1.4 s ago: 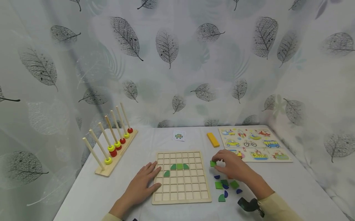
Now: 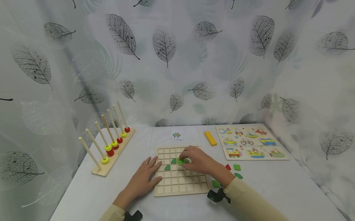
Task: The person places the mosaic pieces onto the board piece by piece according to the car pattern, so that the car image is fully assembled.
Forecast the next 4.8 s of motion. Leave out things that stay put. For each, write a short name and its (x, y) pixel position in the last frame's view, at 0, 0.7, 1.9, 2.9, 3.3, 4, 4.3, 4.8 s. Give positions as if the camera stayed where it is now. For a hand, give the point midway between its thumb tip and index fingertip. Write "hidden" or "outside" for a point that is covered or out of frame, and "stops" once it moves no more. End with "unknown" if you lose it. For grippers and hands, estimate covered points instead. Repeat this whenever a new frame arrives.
light green square tile: (180, 162) (174, 165) stops
right hand: (182, 164) (175, 166) (180, 164) (216, 157) (226, 165) (227, 174) stops

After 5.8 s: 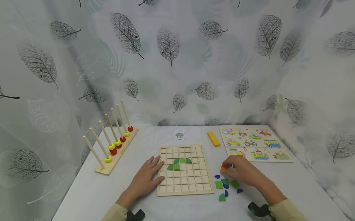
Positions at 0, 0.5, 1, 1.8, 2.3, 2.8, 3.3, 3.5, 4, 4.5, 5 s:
orange square tile: (224, 169) (214, 165) (204, 161) (194, 160) (189, 160) (186, 162) (184, 165) stops
right hand: (225, 171) (215, 167) (205, 164) (195, 161) (190, 161) (187, 164) (184, 167) (184, 167) (184, 168) (184, 168) (195, 161)

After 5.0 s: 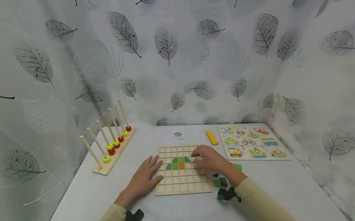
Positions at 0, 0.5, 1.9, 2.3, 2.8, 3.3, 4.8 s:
red quarter-circle tile: hidden hidden (221, 164) (221, 164) (220, 163) (214, 159) (192, 162)
right hand: (194, 160) (210, 156) (223, 167) (222, 167) (221, 165) (215, 162) (192, 164)

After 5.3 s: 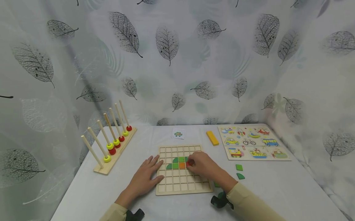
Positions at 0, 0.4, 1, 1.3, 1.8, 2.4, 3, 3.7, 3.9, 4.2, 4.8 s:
dark green quarter-circle tile: (240, 176) (240, 176) (240, 176) (240, 176) (240, 176) (240, 175) (239, 174) (233, 168) (228, 167) (220, 163) (203, 158)
right hand: (189, 166) (189, 167) (196, 162) (209, 159) (229, 163) (240, 175) (238, 178) (232, 170) (226, 168) (219, 165) (203, 160)

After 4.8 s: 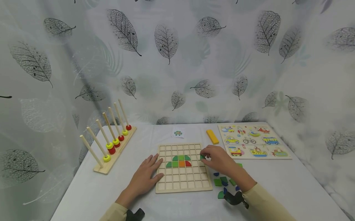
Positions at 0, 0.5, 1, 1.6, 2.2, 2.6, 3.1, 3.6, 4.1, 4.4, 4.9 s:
dark green quarter-circle tile: (203, 157) (197, 160) (196, 161) stops
dark green quarter-circle tile: (224, 179) (224, 179) (224, 179) (224, 179) (224, 179) (224, 179) (223, 178) (224, 174) (222, 172) (218, 165) (206, 163)
right hand: (203, 159) (196, 162) (194, 163) (195, 162) (208, 159) (219, 165) (224, 177) (224, 176) (223, 174) (220, 168) (207, 165)

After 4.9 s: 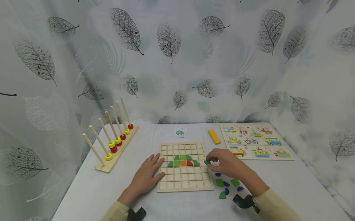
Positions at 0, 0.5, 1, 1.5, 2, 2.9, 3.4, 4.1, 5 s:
dark green quarter-circle tile: (207, 163) (194, 161) (182, 162) (175, 164) (171, 169) stops
right hand: (209, 165) (195, 163) (182, 164) (173, 168) (171, 170) (174, 169) (194, 165) (216, 176) (219, 186)

